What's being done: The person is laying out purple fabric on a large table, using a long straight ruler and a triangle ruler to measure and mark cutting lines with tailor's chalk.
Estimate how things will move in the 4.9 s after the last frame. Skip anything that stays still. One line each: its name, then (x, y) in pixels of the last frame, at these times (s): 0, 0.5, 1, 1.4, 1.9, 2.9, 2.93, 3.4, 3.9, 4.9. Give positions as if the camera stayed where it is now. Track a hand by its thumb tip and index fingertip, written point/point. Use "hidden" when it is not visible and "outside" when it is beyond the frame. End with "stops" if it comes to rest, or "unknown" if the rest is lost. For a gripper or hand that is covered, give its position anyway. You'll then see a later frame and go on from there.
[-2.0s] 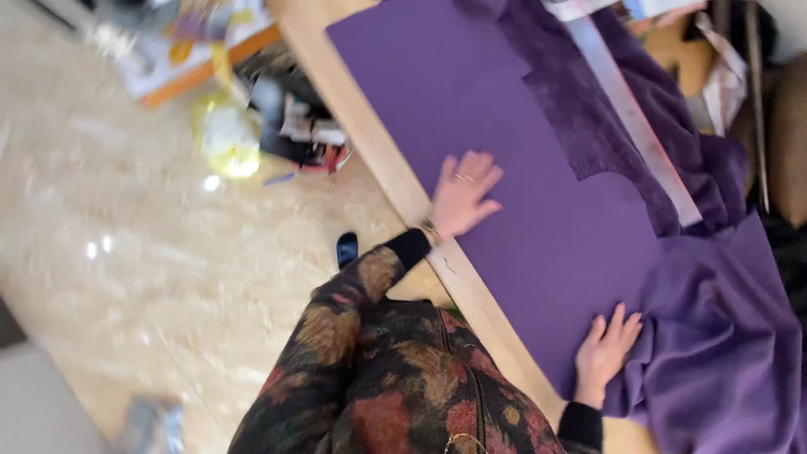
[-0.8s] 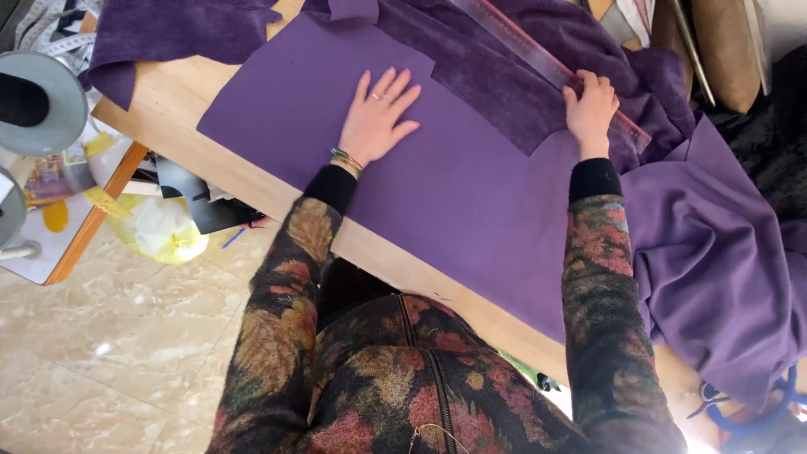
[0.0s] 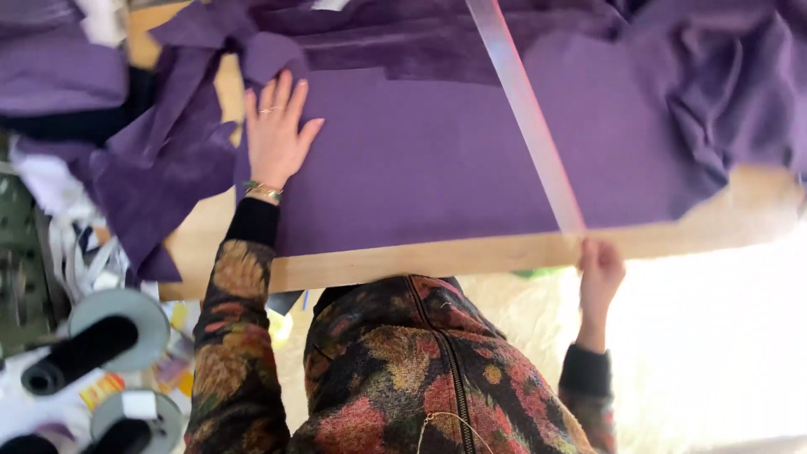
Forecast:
long clear ruler with red edge: (527, 116) (519, 227) (521, 225) (520, 222) (520, 221) (528, 202) (531, 197) (554, 152) (553, 142) (578, 38)
left hand: (321, 119)/(302, 83) (491, 210)/(505, 172) (507, 211)/(522, 178) (507, 206)/(520, 175) (506, 206)/(520, 177) (498, 200)/(500, 156) (493, 198)/(494, 155) (341, 163)/(311, 135) (273, 232)/(234, 224) (639, 193)/(619, 165)
right hand: (589, 240)/(586, 254) (518, 313)/(514, 321) (524, 288)/(516, 290) (521, 273)/(513, 276) (519, 273)/(511, 276) (541, 273)/(538, 278) (547, 274)/(544, 279) (588, 228)/(580, 234) (584, 134)/(583, 143) (476, 25)/(480, 14)

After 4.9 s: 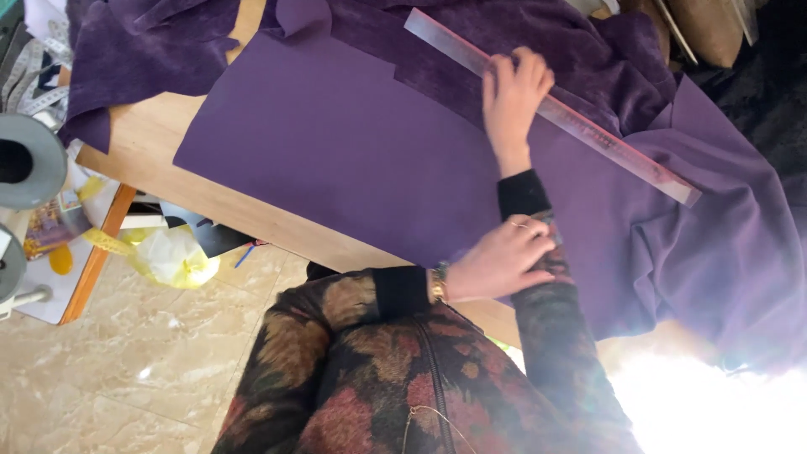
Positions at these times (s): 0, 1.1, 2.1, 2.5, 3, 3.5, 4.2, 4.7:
long clear ruler with red edge: (555, 112) (532, 100) stops
translucent triangle ruler: hidden hidden hidden hidden hidden outside (295, 136) (295, 136)
large purple fabric: (485, 170) (485, 170) (485, 170) (485, 170) (485, 170) (485, 170) (485, 170) (454, 145)
left hand: (555, 279)/(550, 246) (581, 229)/(565, 227) (361, 230)/(345, 211) (366, 231)/(348, 212) (362, 229)/(346, 216) (353, 227)/(345, 222) (240, 179)/(225, 163) (232, 177)/(226, 148)
right hand: (488, 71)/(494, 63) (535, 62)/(533, 39) outside outside/(675, 4) outside (592, 30)/(596, 41) (342, 128)/(320, 122) outside

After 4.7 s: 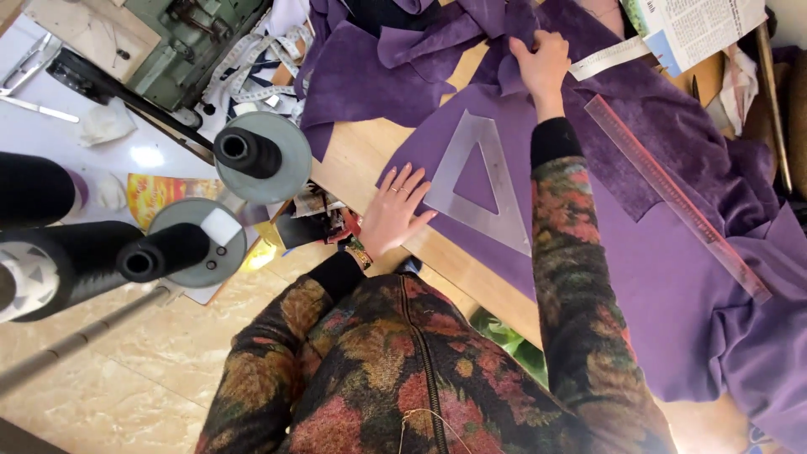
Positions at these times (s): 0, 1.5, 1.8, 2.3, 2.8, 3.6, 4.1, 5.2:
large purple fabric: (612, 221) (627, 221) (624, 222) (627, 220) stops
right hand: (511, 39)/(537, 56) (535, 36)/(541, 31) (550, 22)/(548, 17) (494, 41)/(526, 38) (520, 28)/outside (502, 15)/(509, 10) (494, 28)/(513, 23) (503, 72)/(515, 45)

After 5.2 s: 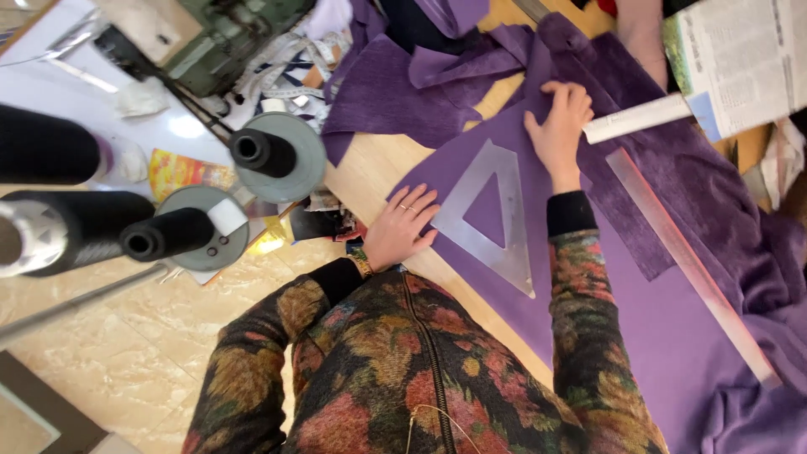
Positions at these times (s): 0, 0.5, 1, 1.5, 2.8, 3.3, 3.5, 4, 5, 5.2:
translucent triangle ruler: (488, 217) (488, 217) (488, 217) (487, 212) (469, 217) (472, 217) (477, 216) (487, 232) stops
large purple fabric: (633, 284) (628, 267) (637, 265) (615, 286) (615, 286) (615, 286) (615, 286) (615, 286) (615, 286) (618, 292)
left hand: (437, 230)/(438, 207) (433, 230)/(434, 207) (434, 232)/(435, 208) (440, 230)/(436, 209) (436, 221)/(433, 187) (437, 219)/(435, 184) (437, 218)/(435, 183) (433, 218)/(431, 183) (438, 218)/(434, 186) (437, 215)/(437, 187)
right hand: (529, 115)/(544, 90) (548, 101)/(566, 83) (562, 101)/(572, 91) (490, 180)/(507, 163) (447, 242)/(474, 222) (485, 259)/(515, 244) (500, 256)/(531, 238) (516, 180)/(542, 158) (654, 389)/(672, 392) (674, 409)/(689, 413)

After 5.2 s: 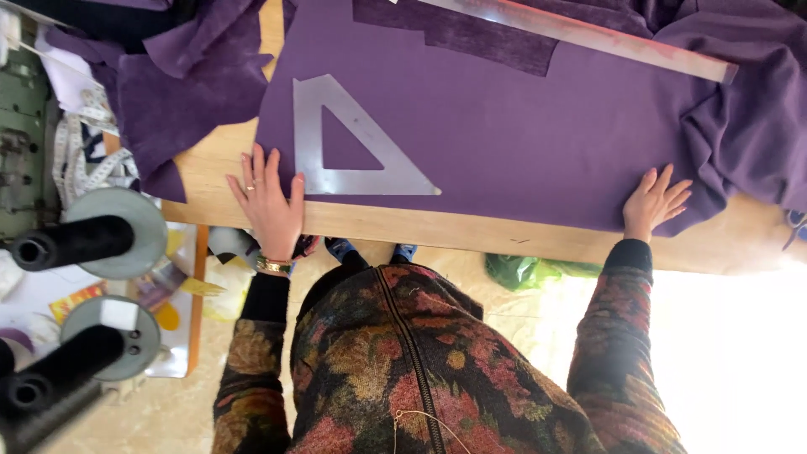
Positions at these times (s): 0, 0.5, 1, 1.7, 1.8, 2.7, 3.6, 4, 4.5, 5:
long clear ruler with red edge: (577, 34) (577, 34) (577, 34) (577, 34) (577, 34) (577, 34) (580, 41) (529, 119) (636, 81) (596, 75)
large purple fabric: (517, 111) (521, 118) (521, 127) (523, 112) stops
left hand: (297, 174)/(276, 152) (301, 166)/(279, 144) (309, 177)/(282, 156) (363, 26)/outside (367, 22)/outside (357, 98)/(321, 67) (291, 170)/(259, 159) (298, 164)/(263, 153) (294, 164)/(264, 155) (271, 175)/(250, 164)
right hand: (655, 170)/(673, 163) (669, 185)/(691, 189) (673, 190)/(689, 195) (605, 51)/(628, 32) (607, 50)/(630, 31) (610, 46)/(634, 28) (606, 37)/(619, 47) (546, 123)/(566, 128) (637, 65)/(645, 80) (469, 143)/(475, 115)

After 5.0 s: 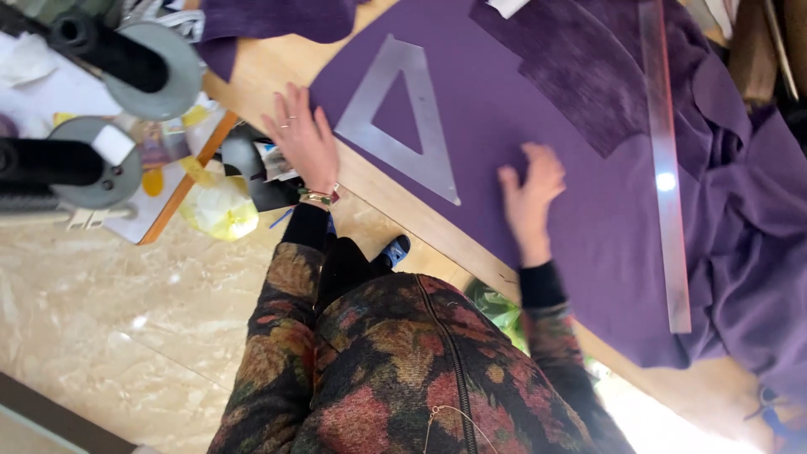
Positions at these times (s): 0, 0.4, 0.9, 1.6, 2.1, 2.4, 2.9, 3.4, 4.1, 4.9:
white tailor's chalk: (112, 144) (112, 144) (118, 153) (136, 158) (226, 169) (379, 164) (444, 178) (446, 181) (453, 180) (457, 185)
left hand: (317, 106)/(304, 87) (318, 129)/(311, 110) (237, 201)/(243, 195) (248, 216)/(253, 215) (1, 375)/(163, 290) (205, 256)/(254, 215) (340, 138)/(338, 120) (348, 147)/(342, 123) stops
right hand: (506, 171)/(524, 148) (377, 169)/(383, 140) (88, 173)/(61, 142) (111, 183)/(96, 143) (197, 178)/(205, 167) (363, 163)/(373, 165) (437, 171)/(447, 180) (437, 174)/(447, 180) (448, 171)/(453, 176) (453, 173)/(457, 181)

